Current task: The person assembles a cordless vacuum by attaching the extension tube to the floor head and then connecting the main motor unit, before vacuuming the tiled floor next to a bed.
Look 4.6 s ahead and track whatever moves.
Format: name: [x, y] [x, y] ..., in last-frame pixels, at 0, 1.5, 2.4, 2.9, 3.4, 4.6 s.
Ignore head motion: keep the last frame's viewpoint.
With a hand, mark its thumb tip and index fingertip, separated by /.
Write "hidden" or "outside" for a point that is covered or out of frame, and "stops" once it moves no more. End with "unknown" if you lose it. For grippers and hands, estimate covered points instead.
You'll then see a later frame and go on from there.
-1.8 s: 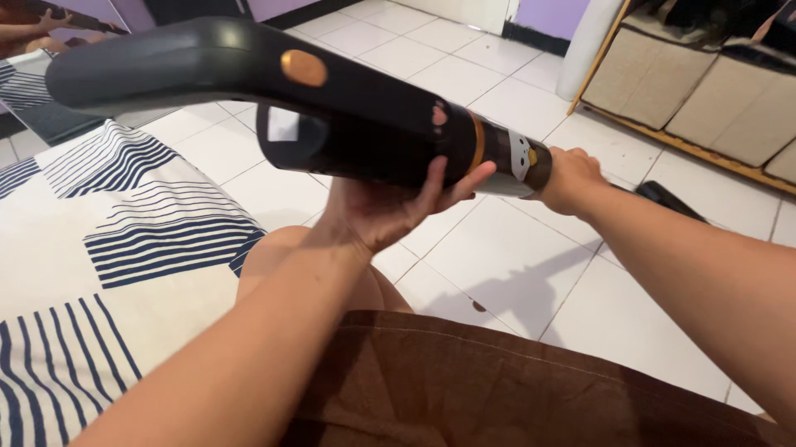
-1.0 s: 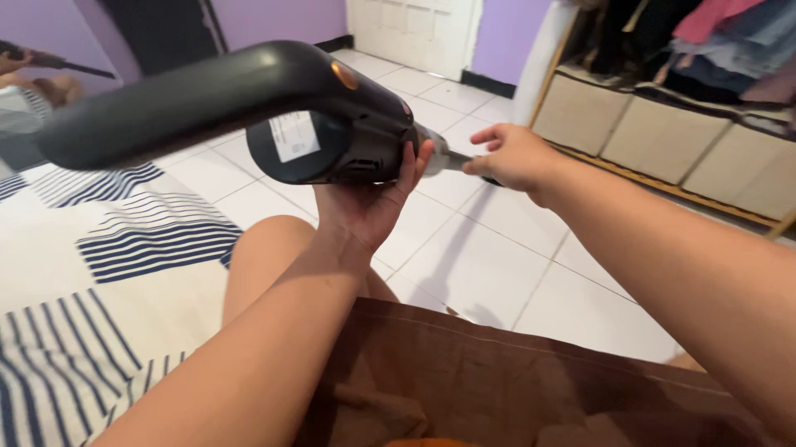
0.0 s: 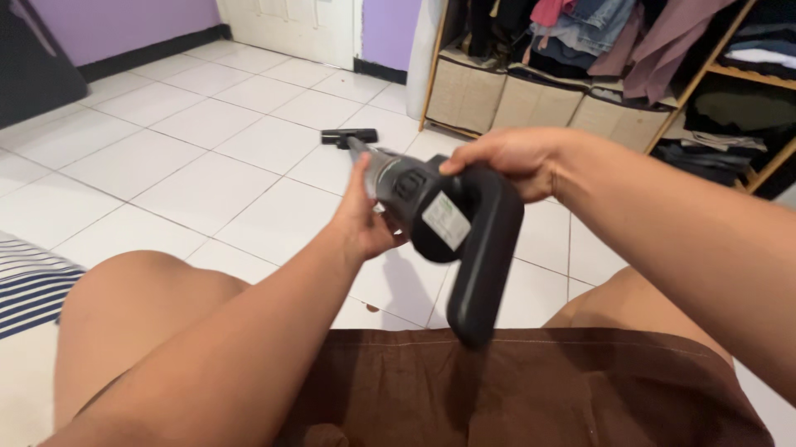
black cordless stick vacuum: [404, 189] [446, 232] [443, 209] [441, 208] [437, 220] [355, 190]
left hand: [371, 149]/[410, 175] [397, 191]/[413, 217] [388, 176]/[400, 204] [386, 182]/[398, 202] [376, 194]/[395, 202] [297, 174]/[327, 178]
right hand: [450, 166]/[446, 182] [473, 289]/[474, 205] [488, 247]/[469, 180] [488, 240]/[483, 187] [473, 263]/[478, 212] [488, 151]/[496, 163]

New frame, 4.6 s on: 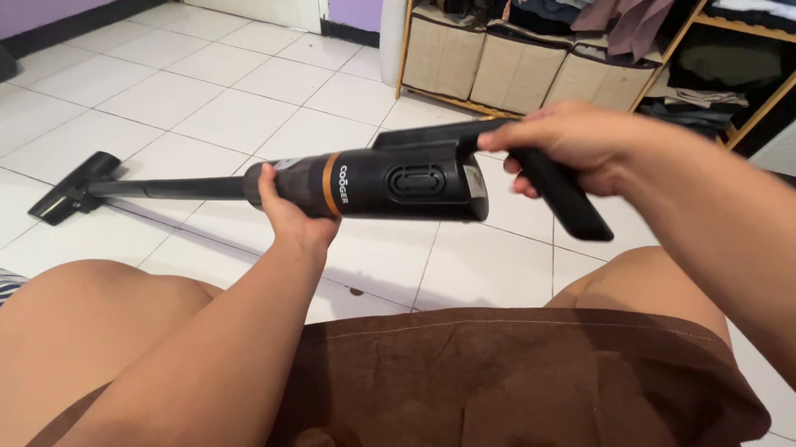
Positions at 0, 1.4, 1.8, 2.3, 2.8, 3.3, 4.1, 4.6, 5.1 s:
black cordless stick vacuum: [331, 184] [400, 214] [398, 209] [401, 212] [303, 166] [263, 119] outside outside outside
left hand: [263, 165]/[299, 166] [261, 202]/[268, 202] [259, 204]/[269, 205] [257, 198]/[280, 211] [238, 165]/[268, 163] [215, 123]/[240, 144] [137, 45]/[156, 85] outside outside
right hand: [483, 137]/[491, 149] [569, 196]/[564, 189] [573, 189]/[567, 174] [572, 201]/[566, 183] [437, 135]/[441, 118] [354, 53]/[381, 86] outside outside outside

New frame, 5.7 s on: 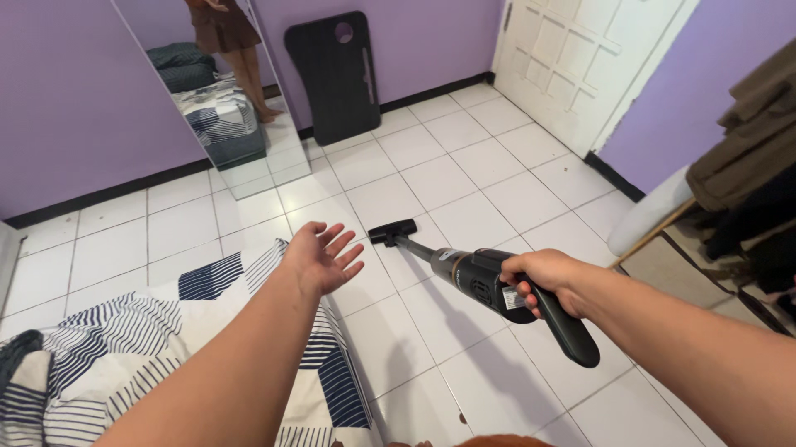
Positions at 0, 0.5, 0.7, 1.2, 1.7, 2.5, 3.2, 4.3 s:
black cordless stick vacuum: [463, 268] [432, 238] [418, 214] [350, 152] [259, 130] [162, 105] [115, 97] [91, 76]
left hand: [324, 228]/[345, 224] [280, 201]/[303, 199] [260, 192]/[284, 189] [199, 178]/[211, 169] [132, 175]/[142, 168] [76, 187]/[78, 182] [24, 148]/[28, 143] [22, 120]/[23, 117]
right hand: [505, 277]/[514, 280] [477, 236]/[487, 236] [463, 207]/[472, 207] [384, 129]/[390, 129] [285, 115]/[291, 108] [180, 98]/[184, 89] [133, 85]/[136, 78] [79, 49]/[99, 62]

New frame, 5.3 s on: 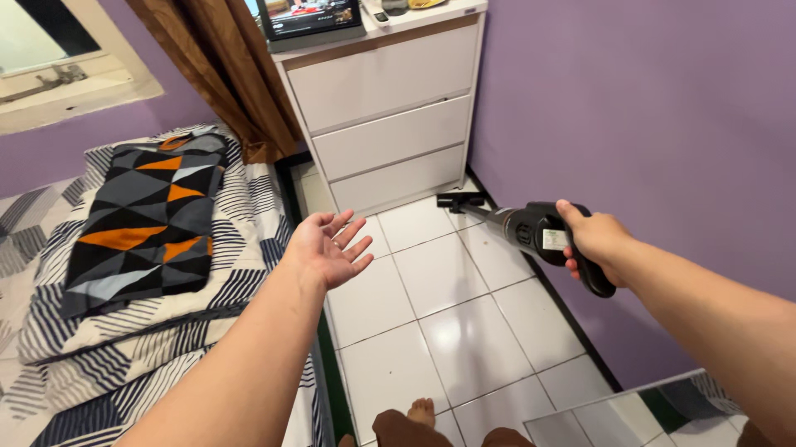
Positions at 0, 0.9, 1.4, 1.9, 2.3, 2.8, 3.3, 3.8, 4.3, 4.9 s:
black cordless stick vacuum: [512, 226] [470, 238] [483, 238] [457, 238] [422, 251] [403, 246] [393, 254] [350, 273] [323, 251] [268, 241]
left hand: [331, 218]/[354, 210] [312, 235]/[335, 224] [305, 233]/[328, 222] [308, 241]/[330, 232] [307, 246]/[329, 234] [262, 257]/[285, 243] [239, 265]/[264, 252] [226, 294]/[250, 277] [191, 290]/[217, 274] [157, 269]/[185, 254]
right hand: [559, 203]/[562, 238] [512, 205]/[521, 245] [523, 216]/[535, 258] [491, 201]/[507, 244] [457, 214]/[478, 252] [430, 209]/[449, 245] [423, 212]/[443, 247] [378, 235]/[403, 272] [352, 223]/[369, 255] [301, 194]/[308, 229]

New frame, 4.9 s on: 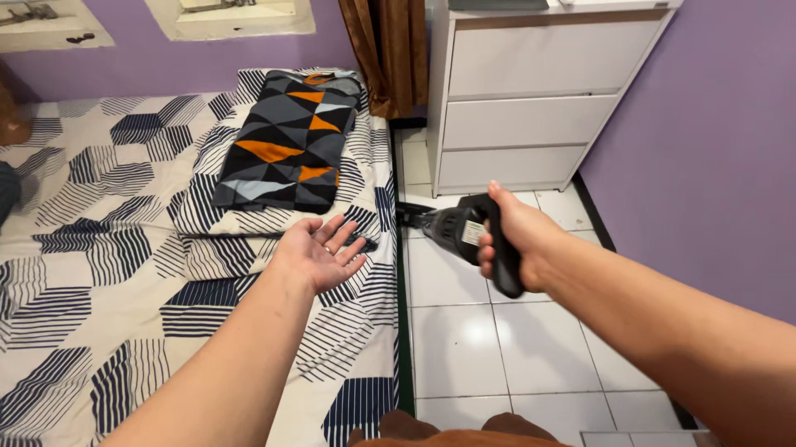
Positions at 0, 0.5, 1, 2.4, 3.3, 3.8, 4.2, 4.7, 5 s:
black cordless stick vacuum: [444, 227] [442, 209] [480, 191] [496, 50] outside outside outside outside outside
left hand: [322, 224]/[345, 215] [292, 209]/[316, 201] [347, 160]/[371, 154] [398, 39]/[414, 35] outside outside outside outside outside
right hand: [492, 185]/[493, 226] [465, 174]/[483, 210] [545, 157]/[553, 157] outside outside outside outside outside outside

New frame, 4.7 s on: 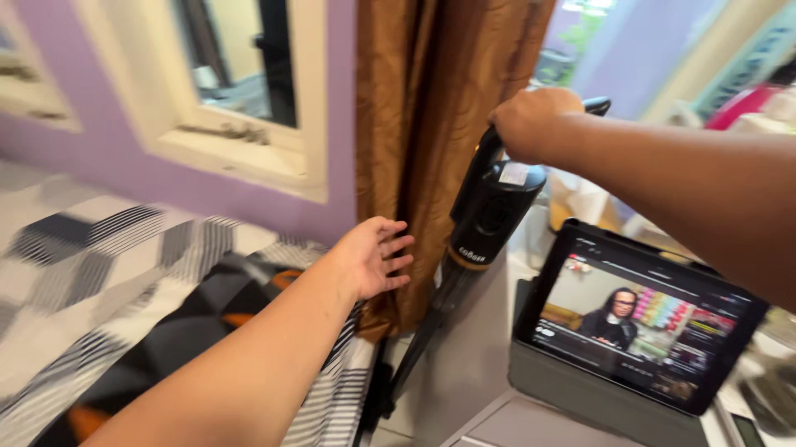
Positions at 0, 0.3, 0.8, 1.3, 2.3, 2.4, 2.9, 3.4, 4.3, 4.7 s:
black cordless stick vacuum: [468, 260] [477, 267] [476, 266] [472, 255] [487, 245] [486, 245] [484, 242] [487, 238] [487, 237] [482, 244]
left hand: [397, 225]/[407, 226] [473, 262]/[462, 222] [491, 269]/[482, 235] [489, 259]/[486, 225] [505, 237]/[494, 208] [498, 238]/[492, 213] [495, 234]/[490, 212] [501, 232]/[497, 212] [499, 226]/[495, 209] [493, 233]/[487, 215]
right hand: [512, 150]/[504, 134] [536, 159]/[522, 151] [526, 155]/[506, 149] [526, 152]/[510, 147] [537, 142]/[518, 130] [536, 139]/[523, 135] [535, 137]/[517, 130] [534, 138]/[518, 129] [534, 132]/[509, 126] [532, 137]/[507, 131]

